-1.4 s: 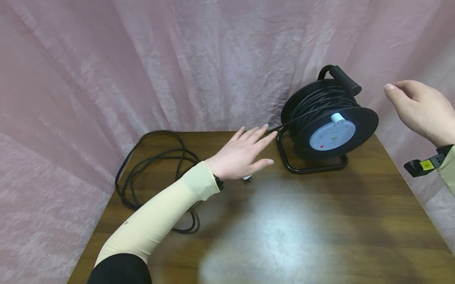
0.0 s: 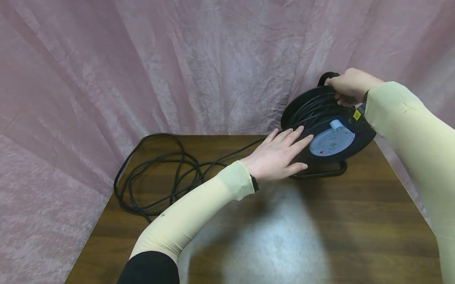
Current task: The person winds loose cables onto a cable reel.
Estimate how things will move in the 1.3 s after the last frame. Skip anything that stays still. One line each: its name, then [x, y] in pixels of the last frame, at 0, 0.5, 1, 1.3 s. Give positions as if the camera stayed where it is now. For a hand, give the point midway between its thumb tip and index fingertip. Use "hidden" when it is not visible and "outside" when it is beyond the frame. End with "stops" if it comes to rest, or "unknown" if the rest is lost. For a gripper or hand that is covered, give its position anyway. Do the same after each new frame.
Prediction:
black cable reel: [328, 129] [327, 129] [323, 134] [316, 140]
left hand: [308, 150] [297, 149] unknown
right hand: [327, 89] [324, 90] [319, 93] [312, 96]

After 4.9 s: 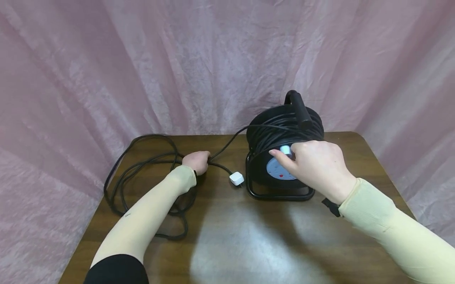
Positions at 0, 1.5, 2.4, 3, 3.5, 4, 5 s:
black power cable with white plug: [151, 173] [166, 190] [156, 172] [158, 174] [159, 177] [161, 177] [163, 177]
left hand: [207, 160] [189, 157] [208, 154] [219, 159] [225, 161] [233, 157] [236, 150]
right hand: [288, 159] [318, 158] [334, 169] [333, 174] [332, 179] [324, 186] [310, 192]

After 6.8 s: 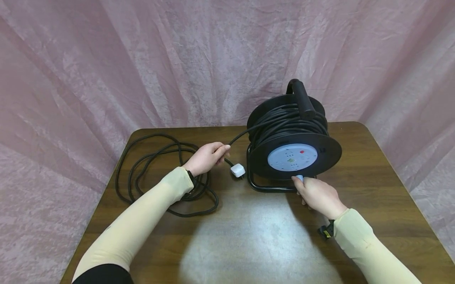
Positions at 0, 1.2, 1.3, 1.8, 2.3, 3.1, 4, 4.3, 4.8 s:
left hand: [227, 150] [233, 150] [233, 148] [228, 151] [225, 146] [228, 143] [230, 142] [226, 140] [224, 148]
right hand: [294, 188] [279, 188] [278, 187] [277, 188] [270, 187] [263, 186] [255, 181] [252, 177] [249, 169]

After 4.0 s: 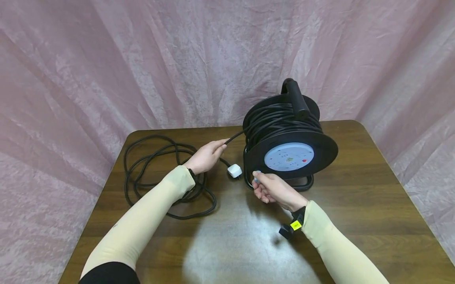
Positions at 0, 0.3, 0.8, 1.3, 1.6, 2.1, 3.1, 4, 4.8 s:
left hand: [226, 142] [223, 140] [221, 148] [222, 151] [225, 151] [227, 151] [227, 148] stops
right hand: [252, 181] [248, 177] [245, 169] [248, 164] [250, 161] [257, 158] [273, 153] [293, 150] [310, 151]

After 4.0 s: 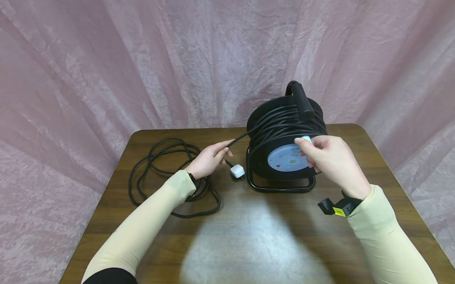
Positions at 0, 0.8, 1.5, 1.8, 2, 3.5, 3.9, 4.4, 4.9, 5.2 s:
right hand: [297, 150] [314, 152] [319, 152] [322, 154] [323, 154] [324, 168] [321, 171] [320, 174] [314, 180] [312, 181]

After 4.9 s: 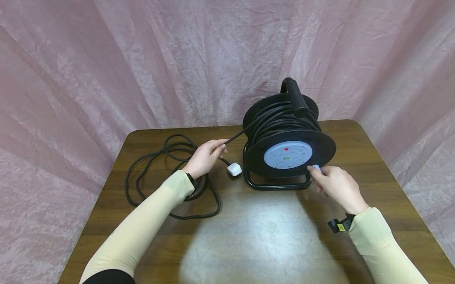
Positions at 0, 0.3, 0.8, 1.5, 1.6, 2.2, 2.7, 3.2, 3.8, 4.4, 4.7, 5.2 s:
left hand: [225, 143] [222, 145] [222, 143] [222, 146] [223, 146] [221, 149] [217, 149] [212, 154] [216, 154] [225, 152] [223, 151] [211, 152]
right hand: [310, 177] [308, 178] [302, 179] [294, 181] [292, 182] [287, 183] [283, 184] [279, 184] [274, 185] [267, 184] [265, 184] [263, 183]

